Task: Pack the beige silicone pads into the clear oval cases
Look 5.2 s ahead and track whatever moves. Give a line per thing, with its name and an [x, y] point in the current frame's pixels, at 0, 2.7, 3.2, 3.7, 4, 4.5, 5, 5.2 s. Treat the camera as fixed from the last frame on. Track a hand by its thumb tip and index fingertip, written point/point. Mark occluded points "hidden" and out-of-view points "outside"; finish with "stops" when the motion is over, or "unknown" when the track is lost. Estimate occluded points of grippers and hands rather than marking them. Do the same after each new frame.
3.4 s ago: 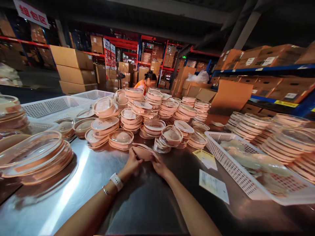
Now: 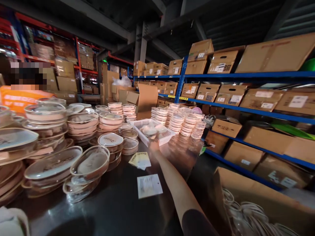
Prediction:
beige silicone pad pair: hidden hidden hidden hidden [111, 219] outside outside outside
stack of clear oval cases: [189, 125] [188, 126] [192, 130] [186, 146] [173, 158] [150, 171] stops
clear oval zip case: hidden hidden hidden hidden hidden [174, 160] [175, 156] [177, 148]
right hand: [145, 142]/[146, 138] [181, 136]/[184, 135] [184, 143]/[186, 142] [180, 166]/[179, 164] [165, 189]/[162, 182] [166, 164]/[170, 156] [180, 158]/[180, 156] [182, 160]/[183, 156]

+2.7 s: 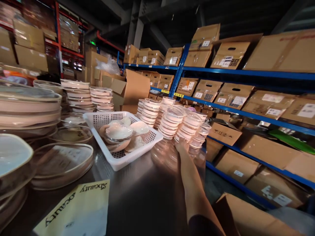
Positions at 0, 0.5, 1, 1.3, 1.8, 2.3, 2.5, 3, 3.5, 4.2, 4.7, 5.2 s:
stack of clear oval cases: [187, 128] [196, 136] [193, 175] outside hidden hidden hidden hidden hidden hidden hidden hidden
clear oval zip case: hidden hidden hidden hidden [165, 230] [168, 206] [184, 210] hidden hidden hidden hidden hidden
right hand: [175, 142]/[179, 140] [180, 155]/[182, 153] [175, 218]/[172, 208] outside outside/[154, 210] [183, 218]/[180, 203] outside/[197, 234] unknown

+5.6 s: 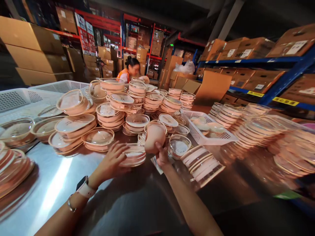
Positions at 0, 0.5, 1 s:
beige silicone pad pair: [155, 138] [146, 150] [141, 158]
clear oval zip case: [132, 155] [125, 153] [126, 154]
left hand: [129, 164]/[128, 157] [123, 157]/[129, 157] [127, 161]/[133, 156]
right hand: [156, 143]/[160, 135] [150, 156]/[152, 150] [137, 163]/[132, 162]

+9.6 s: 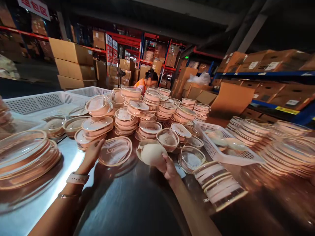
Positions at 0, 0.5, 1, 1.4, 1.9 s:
beige silicone pad pair: [153, 156] [141, 162] [131, 164] [131, 163] [133, 165]
clear oval zip case: [120, 158] [104, 149] stops
right hand: [163, 153]/[159, 153] [154, 163]/[154, 154] [145, 173]/[142, 162] [145, 171]/[143, 164] [148, 173]/[147, 166]

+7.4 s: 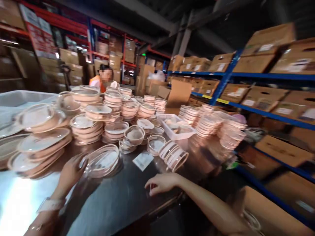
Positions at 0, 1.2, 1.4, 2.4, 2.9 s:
clear oval zip case: [102, 161] [243, 186] hidden hidden hidden
clear oval case with pad inside: [134, 135] [134, 135] [134, 135] [118, 144] [105, 152]
left hand: [89, 157]/[88, 156] [99, 162]/[99, 165] [101, 164]/[101, 165] [103, 163]/[105, 158] unknown
right hand: [149, 196]/[144, 190] [233, 189]/[245, 188] unknown

